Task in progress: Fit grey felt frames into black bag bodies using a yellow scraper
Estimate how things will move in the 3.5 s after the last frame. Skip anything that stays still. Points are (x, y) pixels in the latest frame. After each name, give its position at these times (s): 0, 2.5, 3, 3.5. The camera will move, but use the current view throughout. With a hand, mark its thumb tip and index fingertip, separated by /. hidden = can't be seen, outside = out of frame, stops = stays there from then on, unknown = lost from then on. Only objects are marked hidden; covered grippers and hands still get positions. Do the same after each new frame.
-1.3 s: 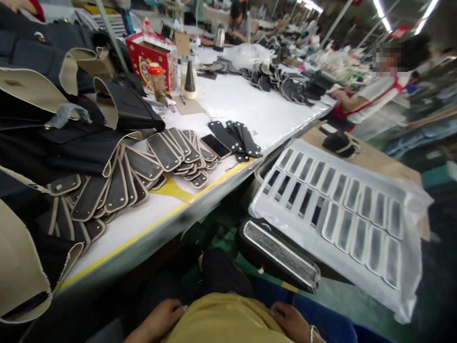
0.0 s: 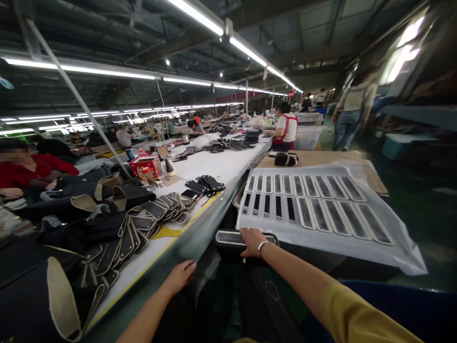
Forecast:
black bag body: (244, 246) (251, 253) (253, 259) (251, 255)
left hand: (197, 261)/(197, 262) (224, 232)/(227, 232) (222, 231)/(227, 233) (232, 253)/(228, 230)

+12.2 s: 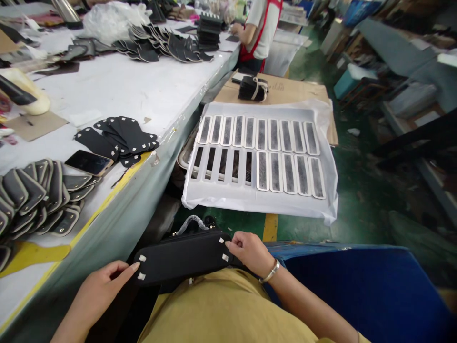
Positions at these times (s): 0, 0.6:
black bag body: (179, 284) (202, 275)
left hand: (137, 264)/(129, 274) (217, 270)/(215, 257)
right hand: (228, 243)/(237, 251) (239, 252)/(242, 260)

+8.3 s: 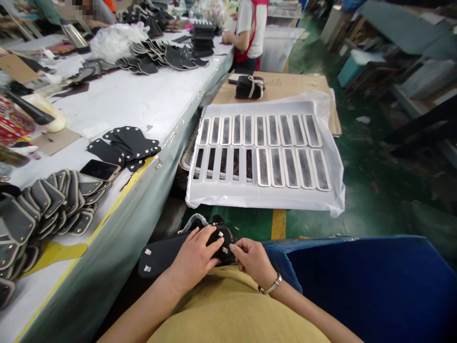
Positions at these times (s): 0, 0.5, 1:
black bag body: (191, 246) (192, 246) (192, 258)
left hand: (215, 257)/(224, 239) (217, 257)/(224, 239) (209, 262)/(214, 234)
right hand: (231, 244)/(235, 254) (232, 245)/(239, 249) (222, 261)/(224, 225)

